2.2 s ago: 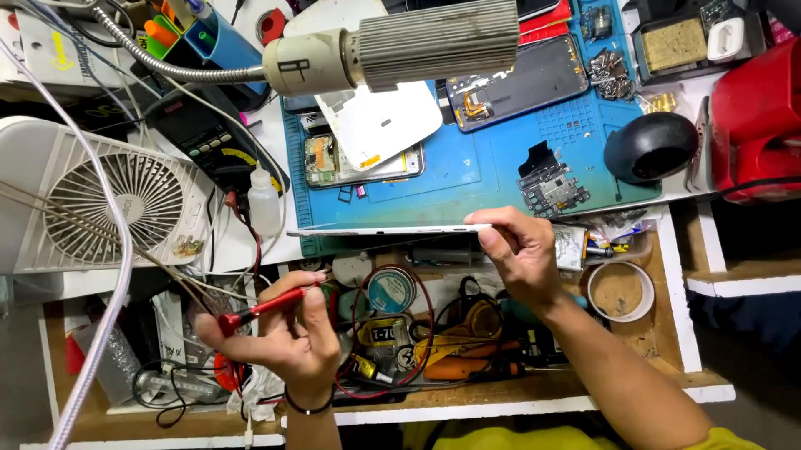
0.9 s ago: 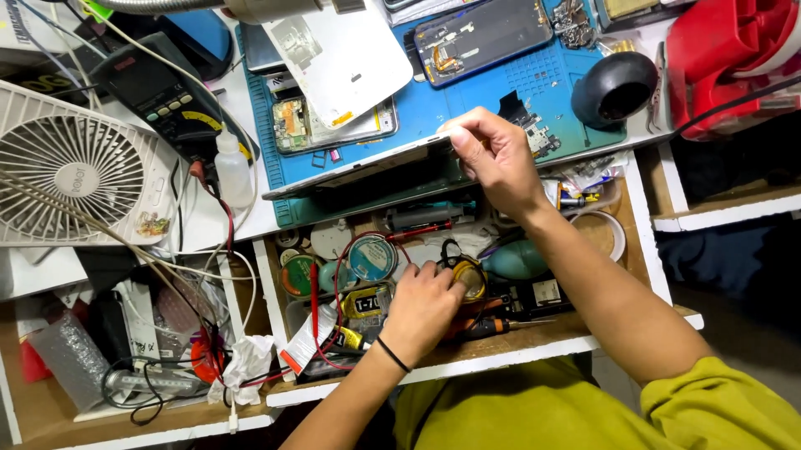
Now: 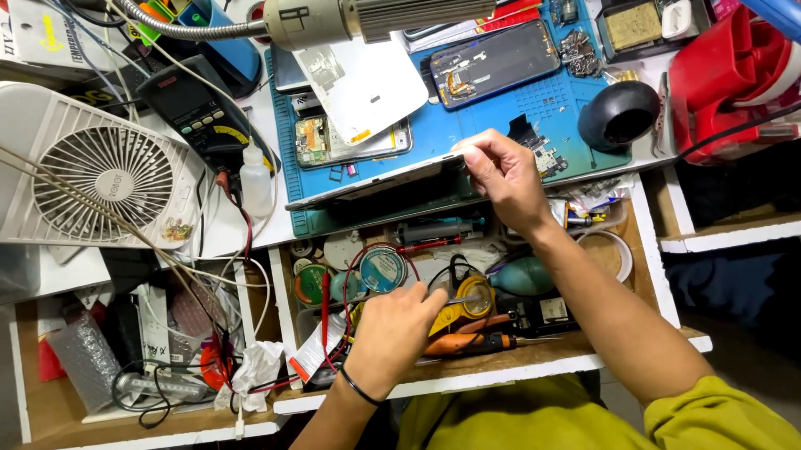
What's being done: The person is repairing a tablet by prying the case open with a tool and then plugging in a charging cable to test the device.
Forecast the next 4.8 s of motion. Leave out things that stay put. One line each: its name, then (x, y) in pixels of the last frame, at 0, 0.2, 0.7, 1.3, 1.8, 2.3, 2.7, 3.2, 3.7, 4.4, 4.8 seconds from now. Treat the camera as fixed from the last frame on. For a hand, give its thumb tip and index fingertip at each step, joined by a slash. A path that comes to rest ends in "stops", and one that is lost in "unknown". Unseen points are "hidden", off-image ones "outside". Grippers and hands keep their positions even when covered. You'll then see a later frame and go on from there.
white Samsung tablet: (378, 183) (379, 183) (377, 180) (379, 182) (379, 184) (380, 182) (387, 189) (401, 206) (451, 185) (481, 161) (495, 150)
left hand: (419, 315)/(432, 305) (384, 314)/(388, 315) (411, 279)/(424, 261) (410, 239)/(416, 233) (321, 244)/(318, 242) (433, 240)/(443, 234) (371, 234)/(348, 219) (370, 235)/(389, 215) (394, 313)/(395, 301) (230, 366)/(219, 346) (143, 371)/(128, 363)
right hand: (467, 153)/(459, 161) (468, 154)/(458, 162) (468, 147)/(451, 151) (468, 148)/(452, 150) (468, 148)/(452, 149) (467, 143)/(450, 146) (471, 158)/(454, 153) (450, 282)/(453, 262) (446, 222)/(457, 257) (498, 188)/(483, 185) (517, 176)/(507, 172)

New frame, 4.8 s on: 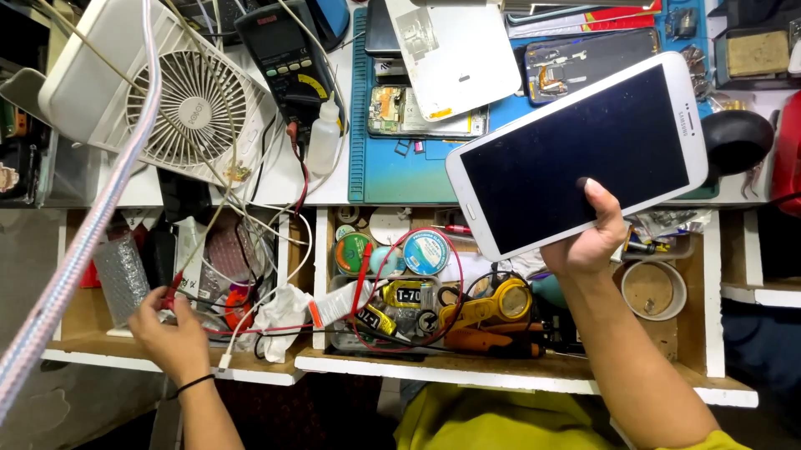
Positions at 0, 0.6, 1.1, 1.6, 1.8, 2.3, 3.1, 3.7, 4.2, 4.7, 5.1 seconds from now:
white Samsung tablet: (576, 156) (557, 158) (546, 161) (575, 154) (570, 162) stops
white charging cable: (298, 269) (298, 269) (298, 269) (298, 269) (298, 269) (298, 269) (298, 269) (298, 269) (232, 256) (301, 234) (373, 230)
red multimeter probe with lead: (362, 276) (362, 276) (358, 261) (399, 291) (398, 297) (404, 295) stops
left hand: (178, 301)/(166, 290) (326, 277)/(340, 255) (379, 279)/(358, 236) (337, 324)/(333, 297) (297, 352)/(278, 394) (269, 301)/(268, 274) (211, 319)/(213, 315) (283, 329)/(280, 327) (233, 238)/(240, 197) (287, 221)/(311, 216) (366, 238)/(379, 231)
right hand: (593, 188)/(583, 181) (579, 177)/(558, 165) (571, 179)/(547, 175) (592, 177)/(580, 170) (593, 183)/(577, 182) (592, 180)/(576, 179) (583, 185)/(567, 179) (588, 182)/(572, 184) (583, 182)/(569, 182) (592, 177)/(577, 178) (589, 173)/(575, 162)

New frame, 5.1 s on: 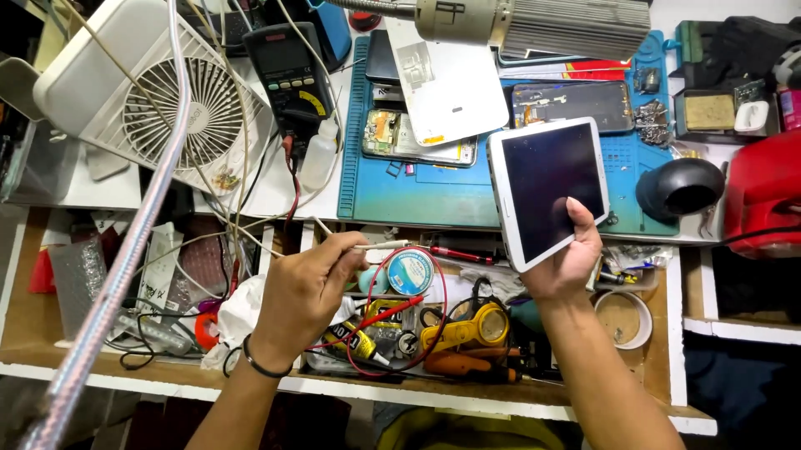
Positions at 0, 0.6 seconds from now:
white charging cable: (365, 246) (321, 280)
left hand: (358, 253)/(371, 247) (256, 316)/(240, 267)

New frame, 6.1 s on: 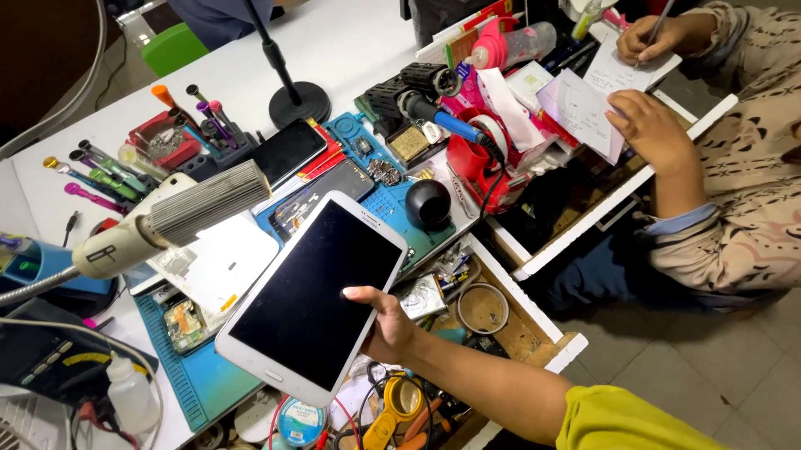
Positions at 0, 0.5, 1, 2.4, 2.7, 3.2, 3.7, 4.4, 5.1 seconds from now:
white Samsung tablet: (313, 296) (343, 273) (329, 285) (327, 287) (354, 249) (342, 274) (341, 284) (338, 284) (334, 293)
white charging cable: hidden (244, 418) (250, 403) (248, 398) (256, 389) hidden hidden hidden hidden
right hand: (343, 291)/(334, 301) (375, 268)/(363, 273) (356, 274)/(347, 283) (348, 286)/(339, 289) (375, 267)/(361, 250) (369, 289)/(370, 300) (375, 300)/(360, 294) (366, 303)/(354, 289) (352, 305)/(352, 312)

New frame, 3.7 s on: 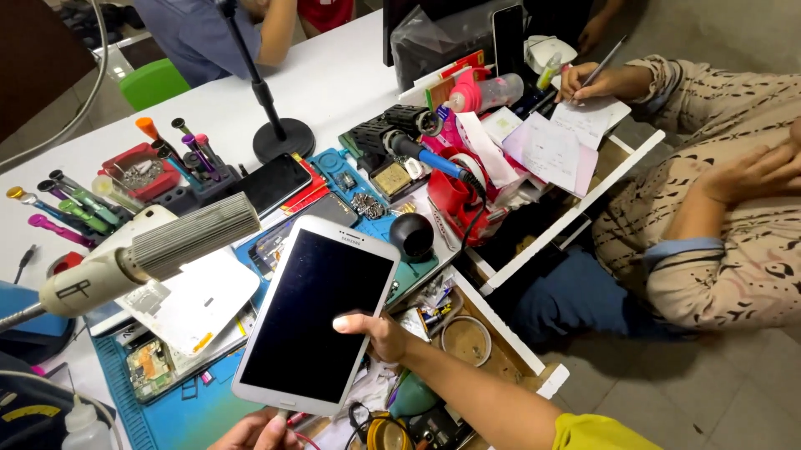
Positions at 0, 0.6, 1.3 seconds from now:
left hand: (285, 414)/(292, 416) (280, 412)/(282, 402) (284, 408)/(289, 407)
right hand: (352, 331)/(337, 325) (344, 334)/(331, 319) (330, 335)/(330, 343)

